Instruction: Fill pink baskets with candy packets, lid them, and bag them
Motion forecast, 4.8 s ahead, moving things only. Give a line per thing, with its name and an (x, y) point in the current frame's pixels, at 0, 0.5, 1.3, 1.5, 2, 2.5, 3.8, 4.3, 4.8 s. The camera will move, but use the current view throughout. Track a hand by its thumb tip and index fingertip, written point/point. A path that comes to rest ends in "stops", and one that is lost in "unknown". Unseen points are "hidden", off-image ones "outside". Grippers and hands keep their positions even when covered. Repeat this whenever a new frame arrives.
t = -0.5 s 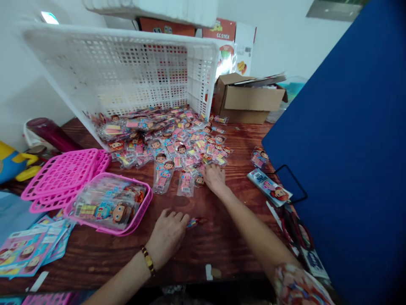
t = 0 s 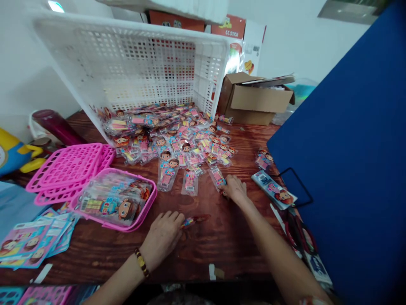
stack of cartoon candy packets: (192, 222) (187, 225) (190, 213) (190, 216) (188, 216) (188, 196) (183, 225) stops
small bunch of cartoon candy packets: (218, 178) (223, 179) (223, 179) (223, 179) (223, 179) (223, 179) (210, 183) (207, 210) (197, 183)
left hand: (178, 225)/(182, 224) (177, 231)/(183, 227) (174, 223)/(183, 208) (173, 226)/(182, 221) (181, 225)/(185, 220) (191, 204)/(187, 198) (171, 232)/(182, 222) (171, 233)/(183, 224) (168, 236)/(182, 224)
right hand: (220, 185)/(226, 179) (189, 184)/(185, 183) (198, 189)/(193, 182) (214, 165)/(213, 168) (219, 148)/(221, 150) (197, 203)/(196, 202) (209, 201)/(206, 195) (212, 203)/(204, 202) (201, 184)/(198, 181)

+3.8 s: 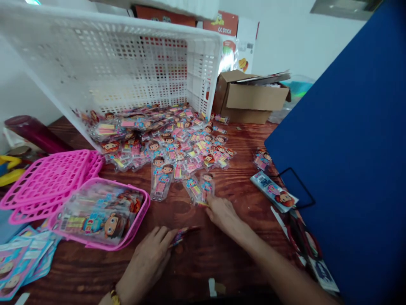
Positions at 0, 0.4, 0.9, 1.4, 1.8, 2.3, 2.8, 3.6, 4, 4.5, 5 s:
stack of cartoon candy packets: (180, 236) (179, 237) (179, 238) (179, 238) (180, 239) (180, 250) (179, 249) (182, 248) (181, 248) (178, 246) (167, 244)
small bunch of cartoon candy packets: (207, 190) (204, 221) (192, 191) (210, 200) (209, 192) (203, 225) (183, 210) (155, 188) (153, 185) (156, 225) hidden
left hand: (166, 245)/(179, 233) (167, 246)/(180, 235) (164, 250)/(179, 234) (165, 249)/(181, 235) (165, 250)/(181, 235) (163, 260)/(179, 248) (162, 264)/(180, 245) (169, 259)/(182, 243) (168, 260)/(181, 244) (168, 256)/(174, 248) (170, 251)/(148, 223)
right hand: (207, 208)/(204, 201) (210, 210)/(202, 209) (198, 190)/(195, 187) (218, 205)/(217, 203) (214, 209)/(209, 203) (213, 214)/(207, 211) unknown

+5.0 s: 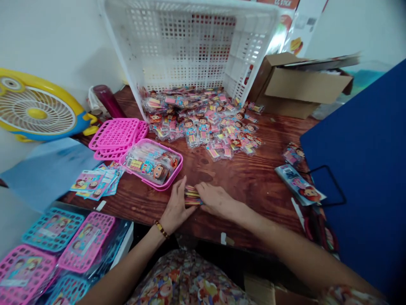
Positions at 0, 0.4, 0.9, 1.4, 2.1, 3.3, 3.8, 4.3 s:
pink plastic basket with handles: (152, 164) (152, 164) (152, 164) (153, 175) (198, 193) (195, 196) (202, 193) (202, 193)
stack of cartoon candy packets: (194, 197) (192, 196) (205, 195) (228, 200) (229, 185) (196, 183) (203, 189) (204, 190)
left hand: (195, 203)/(184, 176) (190, 203)/(180, 180) (146, 145)/(149, 136) (138, 160)/(137, 160) (192, 206)/(187, 201) (184, 203)/(184, 188) (200, 190)/(197, 173) (203, 203)/(203, 181)
right hand: (201, 207)/(197, 192) (202, 205)/(196, 193) (210, 206)/(206, 193) (227, 203)/(229, 191) (223, 183)/(227, 171) (195, 188)/(199, 170) (209, 173)/(205, 166) (205, 175)/(200, 166)

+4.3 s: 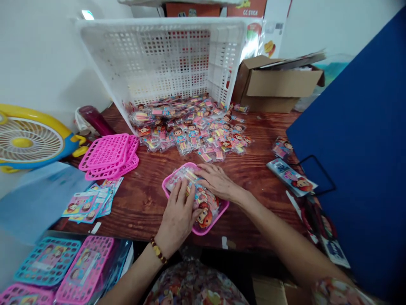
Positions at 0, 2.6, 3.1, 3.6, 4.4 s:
left hand: (199, 209)/(196, 188) (192, 221)/(195, 204) (189, 209)/(184, 193) (137, 198)/(154, 184) (169, 181)/(167, 171)

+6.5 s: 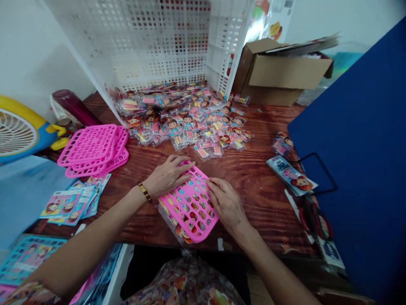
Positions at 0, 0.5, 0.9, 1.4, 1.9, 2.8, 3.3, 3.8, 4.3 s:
pink plastic basket with handles: (187, 208) (191, 200) (190, 203) (191, 200) (187, 198) stops
pink perforated lid: (191, 202) (192, 191) (192, 192) (192, 190) (188, 188) stops
left hand: (192, 176)/(197, 163) (183, 175)/(181, 161) (187, 183)/(191, 171) (187, 184)/(192, 171) (185, 182)/(191, 171) (179, 181)/(190, 169) stops
right hand: (211, 191)/(203, 182) (214, 185)/(204, 173) (202, 207)/(197, 190) (199, 210)/(191, 189) (179, 208)/(181, 188) (178, 197)/(179, 191) (198, 206)/(189, 191) (199, 218)/(195, 203) (201, 216)/(197, 202)

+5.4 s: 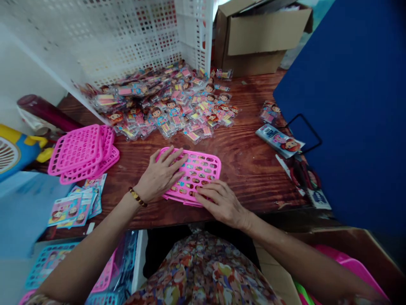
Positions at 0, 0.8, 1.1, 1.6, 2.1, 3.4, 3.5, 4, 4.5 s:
left hand: (182, 172)/(189, 157) (181, 204)/(188, 165) (181, 202)/(188, 166) (180, 202)/(188, 166) (180, 201)/(188, 166) (182, 198)/(187, 165) (182, 197)/(187, 166) (182, 200)/(189, 168) (200, 179)/(192, 160)
right hand: (206, 201)/(193, 199) (203, 202)/(197, 202) (204, 203)/(200, 204) (202, 205)/(202, 204) (200, 203)/(204, 201) (202, 198)/(202, 199) (202, 202)/(202, 200) (203, 202)/(205, 207) (203, 202)/(202, 206)

